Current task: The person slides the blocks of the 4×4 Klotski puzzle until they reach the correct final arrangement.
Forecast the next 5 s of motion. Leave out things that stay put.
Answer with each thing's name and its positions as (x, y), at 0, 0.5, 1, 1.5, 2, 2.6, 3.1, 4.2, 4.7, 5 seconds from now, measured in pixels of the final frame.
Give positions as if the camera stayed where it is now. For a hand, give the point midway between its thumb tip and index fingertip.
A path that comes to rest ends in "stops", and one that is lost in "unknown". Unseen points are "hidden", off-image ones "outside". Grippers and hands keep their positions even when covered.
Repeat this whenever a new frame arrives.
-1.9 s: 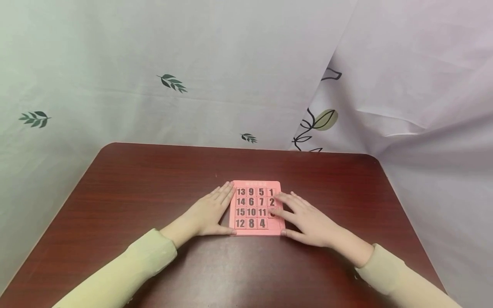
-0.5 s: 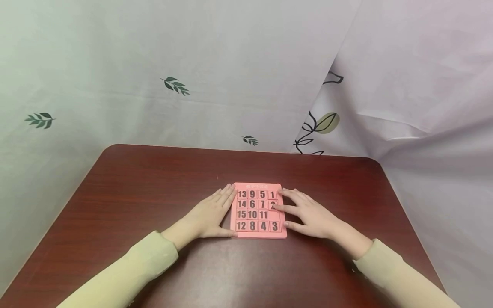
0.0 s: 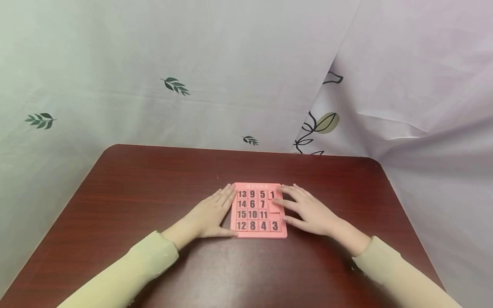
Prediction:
pink number 1 tile: (273, 194) (273, 194) (273, 194) (273, 194) (273, 194) (273, 194) (273, 194) (274, 201) stops
right hand: (275, 213) (275, 212) (274, 211) (273, 211) (272, 210) (273, 211) (274, 209) (273, 208) (264, 206) (268, 206)

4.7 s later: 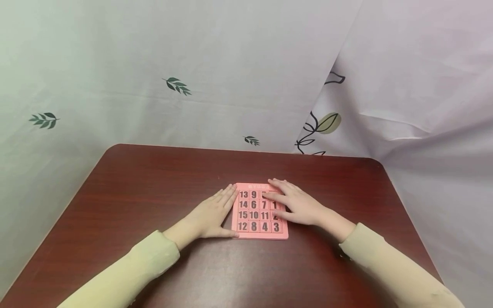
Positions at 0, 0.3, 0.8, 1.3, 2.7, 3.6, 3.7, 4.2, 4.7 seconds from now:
pink number 9 tile: (253, 194) (253, 194) (253, 194) (263, 195) hidden hidden (264, 194) stops
pink number 14 tile: (243, 204) (243, 204) (243, 204) (243, 204) (243, 204) (244, 194) stops
pink number 15 tile: (243, 215) (243, 215) (243, 215) (243, 215) (243, 215) (243, 215) (243, 214) (244, 204) (243, 204)
right hand: (265, 206) (269, 206) (260, 204) (263, 205) (247, 212) (247, 220) (247, 225) (246, 216) (246, 237)

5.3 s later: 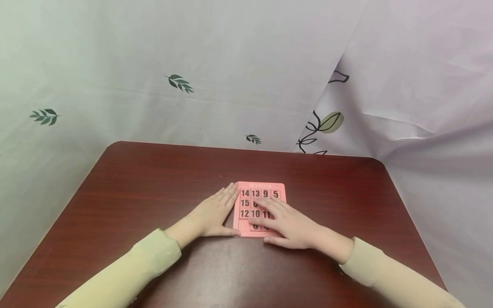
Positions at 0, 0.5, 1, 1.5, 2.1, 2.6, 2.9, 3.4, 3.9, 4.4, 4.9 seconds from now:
pink number 3 tile: (278, 226) (278, 226) (278, 226) (278, 226) (278, 226) (278, 226) (267, 225) stops
pink number 2 tile: (277, 215) (277, 215) (277, 215) (277, 215) (277, 215) (277, 215) (277, 215) (278, 222) (278, 226) stops
pink number 1 tile: (276, 204) (276, 204) (276, 204) (276, 204) (276, 204) (276, 204) (276, 204) (276, 204) (277, 204) (277, 215) (277, 215)
pink number 5 tile: (275, 194) (275, 194) (275, 194) (275, 194) (275, 194) (275, 194) (275, 194) (275, 194) (275, 194) (275, 194) (277, 204)
pink number 8 tile: (255, 226) (252, 225) (253, 225) (244, 225) stops
pink number 4 tile: (266, 227) (266, 227) (266, 227) (266, 225) (255, 225) stops
right hand: (253, 233) (248, 237) (258, 238) (258, 238) (263, 240) (280, 239) (271, 240) (281, 233) (279, 217) (278, 213) (278, 212)

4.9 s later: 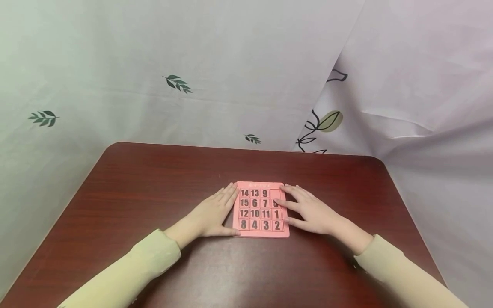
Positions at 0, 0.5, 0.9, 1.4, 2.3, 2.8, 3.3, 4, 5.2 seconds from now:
pink number 9 tile: (265, 193) (265, 194) (275, 194) hidden hidden hidden hidden hidden (275, 195)
pink number 13 tile: (255, 193) (255, 193) (255, 193) (255, 194) hidden hidden (265, 194) stops
pink number 14 tile: (245, 193) (245, 193) (245, 193) (245, 193) (245, 194) (255, 194) stops
right hand: (277, 212) (265, 204) (272, 204) (256, 202) (247, 203) (258, 203) (247, 212) (245, 223) (248, 226)

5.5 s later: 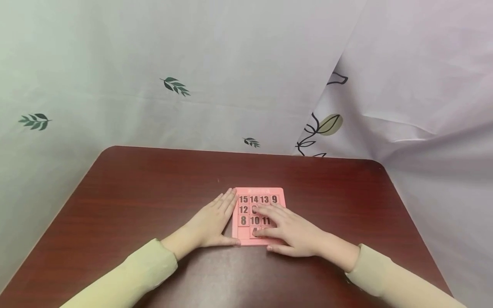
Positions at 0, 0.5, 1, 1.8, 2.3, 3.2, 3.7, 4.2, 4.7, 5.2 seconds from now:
pink number 3 tile: (267, 232) (267, 232) (262, 232) (255, 233) stops
pink number 2 tile: (278, 232) (278, 232) (278, 232) (278, 232) (279, 231) (268, 232) stops
pink number 1 tile: (277, 220) (277, 220) (277, 220) (277, 220) (277, 220) (279, 227) (279, 232) stops
pink number 5 tile: (276, 209) (276, 209) (276, 209) (276, 209) (276, 209) (276, 209) (276, 209) (278, 220) stops
pink number 9 tile: (274, 199) (274, 199) (274, 199) (274, 199) (274, 199) (274, 199) (274, 199) (274, 199) (276, 201) (276, 209)
pink number 4 tile: (255, 232) (255, 232) (244, 232) stops
right hand: (255, 243) (254, 245) (249, 245) (261, 248) (284, 245) (282, 238) (280, 227) (280, 230) (276, 213) (269, 211)

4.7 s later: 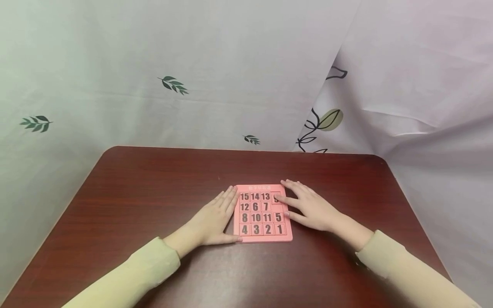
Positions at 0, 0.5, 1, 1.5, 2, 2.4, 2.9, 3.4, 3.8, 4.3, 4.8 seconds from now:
pink number 13 tile: (266, 196) (265, 196) (276, 196) hidden hidden hidden hidden hidden (277, 196) stops
pink number 14 tile: (255, 197) (255, 197) (255, 197) (255, 197) (265, 196) stops
pink number 15 tile: (245, 197) (245, 197) (245, 197) (245, 197) (245, 197) (245, 197) (255, 196) stops
pink number 12 tile: (245, 207) (245, 207) (245, 207) (245, 207) (245, 207) (245, 207) (245, 207) (245, 197) stops
pink number 8 tile: (245, 218) (245, 218) (245, 218) (245, 218) (245, 218) (245, 218) (245, 218) (245, 218) (245, 217) (245, 207) (246, 207)
right hand: (277, 210) (270, 209) (276, 207) (256, 206) (263, 204) (245, 205) (251, 211) (245, 209) (245, 227) (244, 219) (246, 236)

